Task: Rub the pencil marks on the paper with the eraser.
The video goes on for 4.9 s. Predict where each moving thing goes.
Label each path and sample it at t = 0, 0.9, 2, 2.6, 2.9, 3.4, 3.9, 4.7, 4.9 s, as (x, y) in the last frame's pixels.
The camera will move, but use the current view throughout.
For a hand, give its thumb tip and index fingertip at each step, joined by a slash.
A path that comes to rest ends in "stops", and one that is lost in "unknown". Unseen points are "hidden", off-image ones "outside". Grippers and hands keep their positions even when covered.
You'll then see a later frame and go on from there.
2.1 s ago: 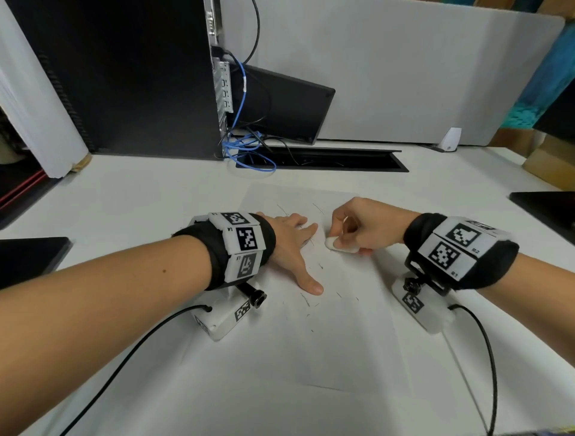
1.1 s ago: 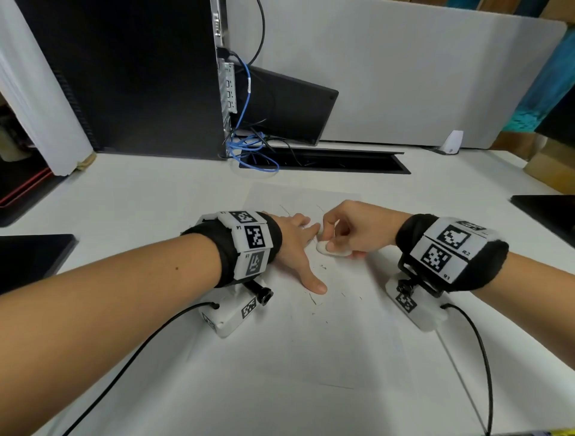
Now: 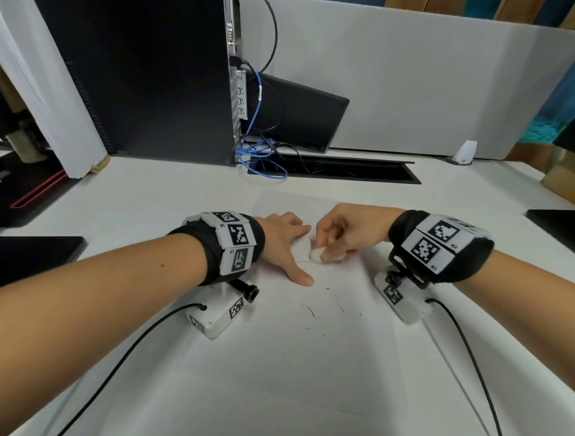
white eraser: (322, 256) (326, 257) (320, 256) (321, 258) (325, 268) (328, 256) (355, 250) (346, 269) (347, 256)
white sheet of paper with pencil marks: (304, 280) (305, 281) (296, 296) (297, 297) stops
left hand: (311, 284)/(311, 225) (311, 286)/(308, 222) (311, 290)/(309, 229) (311, 290)/(310, 227) (310, 289)/(310, 226) (311, 288)/(309, 224) (324, 288)/(336, 232) (333, 297)/(339, 233) (334, 295)/(340, 232)
right hand: (319, 257)/(319, 254) (320, 259)/(321, 257) (314, 257)/(319, 256) (316, 259)/(313, 256) (317, 268)/(313, 265) (321, 261)/(318, 257) (343, 249)/(350, 248) (337, 267)/(337, 266) (337, 257)/(339, 256)

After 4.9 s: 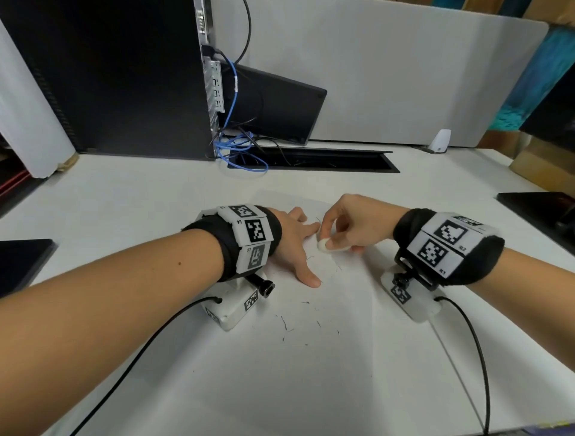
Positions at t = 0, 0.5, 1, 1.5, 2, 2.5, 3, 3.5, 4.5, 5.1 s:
white eraser: (330, 245) (332, 239) (322, 251) (314, 256) (303, 251) (313, 237) (304, 233) (335, 253) (342, 258) (335, 254)
left hand: (319, 284)/(322, 222) (318, 285)/(321, 220) (318, 284)/(316, 227) (294, 276)/(309, 222) (294, 272)/(309, 232) (294, 274)/(300, 216) (293, 273)/(293, 212) (291, 273)/(292, 213) (325, 298)/(332, 227) (325, 298)/(335, 233)
right hand: (321, 247)/(322, 245) (322, 241)/(324, 240) (315, 251)/(316, 248) (307, 254)/(310, 251) (295, 248)/(301, 247) (304, 240)/(308, 237) (298, 235)/(301, 231) (327, 255)/(327, 253) (335, 260)/(333, 256) (330, 255)/(328, 252)

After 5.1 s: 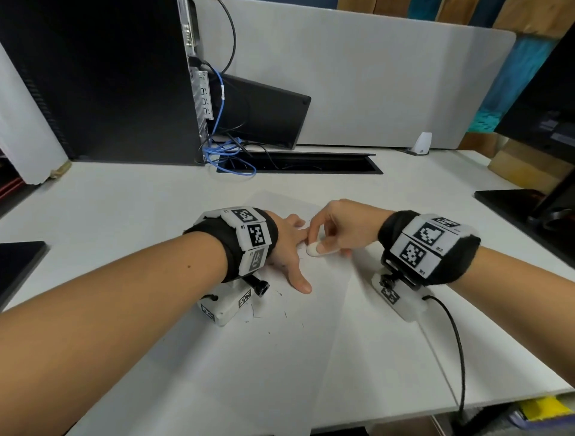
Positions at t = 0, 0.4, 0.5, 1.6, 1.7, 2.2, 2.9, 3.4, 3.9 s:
white eraser: (317, 250) (327, 273) (329, 269) (339, 266) (339, 250) (330, 223) (322, 231) (323, 237) (313, 220)
white sheet of paper with pencil marks: (269, 283) (269, 283) (269, 283) (269, 283) (269, 283) (258, 285) stops
left hand: (307, 291)/(318, 231) (306, 292)/(316, 226) (306, 293)/(315, 225) (322, 285)/(322, 223) (322, 284)/(322, 223) (296, 298)/(316, 225) (295, 282)/(302, 219) (301, 278)/(303, 221) (310, 220)/(302, 218)
right hand: (312, 251)/(311, 249) (319, 271)/(319, 269) (322, 267)/(321, 265) (331, 266)/(334, 263) (330, 255)/(335, 252) (330, 224)/(329, 218) (315, 235)/(323, 233) (321, 238)/(323, 238) (330, 233)/(322, 212)

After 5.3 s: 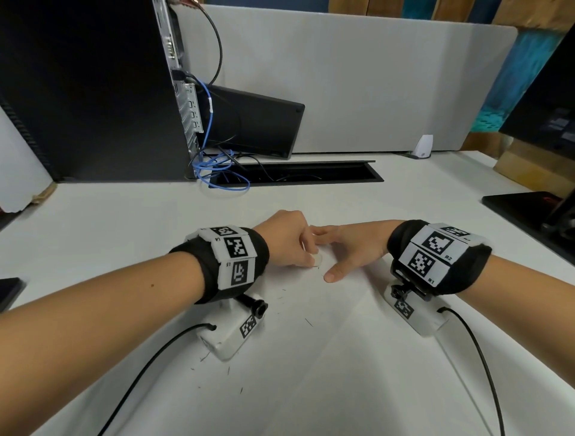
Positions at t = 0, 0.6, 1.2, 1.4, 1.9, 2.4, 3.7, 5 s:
white eraser: (314, 259) (314, 272) (306, 252) (310, 265) (317, 264) (304, 245) (309, 229) (341, 262)
left hand: (318, 258)/(317, 254) (314, 271)/(314, 265) (310, 256)/(309, 248) (318, 265)/(314, 256) (318, 263)/(319, 256) (312, 247)/(308, 243) (307, 237)/(308, 204) (328, 301)/(323, 240)
right hand: (320, 285)/(303, 239) (324, 282)/(306, 234) (324, 282)/(307, 232) (324, 282)/(307, 232) (320, 289)/(303, 238) (325, 280)/(309, 231) (319, 236)/(310, 229) (331, 264)/(338, 262)

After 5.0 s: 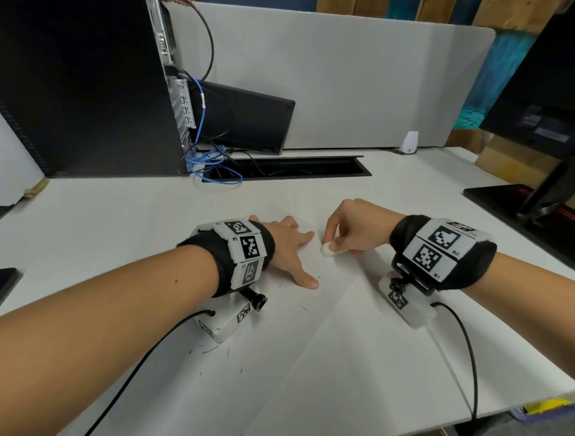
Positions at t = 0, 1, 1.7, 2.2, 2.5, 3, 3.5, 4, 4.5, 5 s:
white eraser: (331, 249) (318, 242) (318, 264) (317, 232) (319, 261) (322, 251) (330, 249) (323, 230) (318, 249) (303, 250)
left hand: (318, 286)/(313, 230) (316, 286)/(303, 229) (315, 286)/(305, 228) (315, 287)/(304, 228) (315, 287)/(304, 230) (314, 286)/(304, 229) (315, 286)/(304, 228) (305, 280)/(296, 223) stops
right hand: (321, 251)/(328, 250) (310, 250)/(316, 244) (308, 266)/(311, 261) (311, 233)/(316, 229) (313, 262)/(314, 258) (311, 251)/(316, 248) (320, 255)/(326, 251) (317, 232)/(322, 228) (312, 250)/(317, 247) (297, 248)/(298, 245)

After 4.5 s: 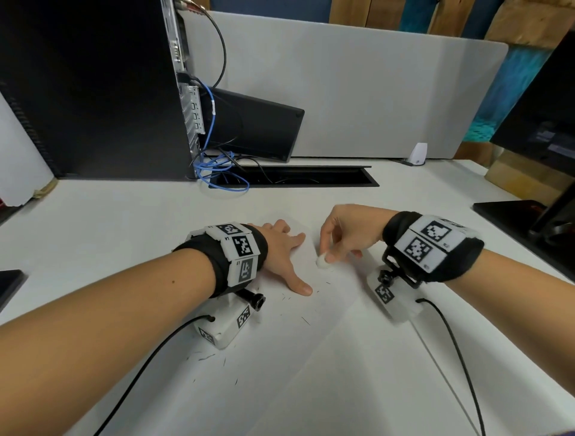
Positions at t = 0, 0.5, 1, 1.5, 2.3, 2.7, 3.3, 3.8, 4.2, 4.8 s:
white eraser: (324, 261) (308, 261) (320, 268) (305, 274) (308, 274) (316, 261) (291, 229) (279, 254) (278, 248) (282, 245)
white sheet of paper with pencil marks: (245, 312) (245, 312) (243, 319) (251, 328) stops
left hand: (310, 294)/(305, 233) (309, 295)/(304, 235) (272, 291)/(274, 231) (295, 295)/(293, 237) (295, 295)/(293, 236) (295, 295)/(293, 236) (290, 214)/(285, 218) (291, 249)/(289, 240) (290, 246)/(292, 242) (292, 241)/(294, 235)
right hand: (317, 262)/(323, 259) (302, 259)/(303, 255) (312, 272)/(316, 267) (300, 276)/(306, 273) (299, 272)/(307, 273) (307, 263)/(315, 264) (295, 231)/(297, 220) (312, 285)/(300, 235) stops

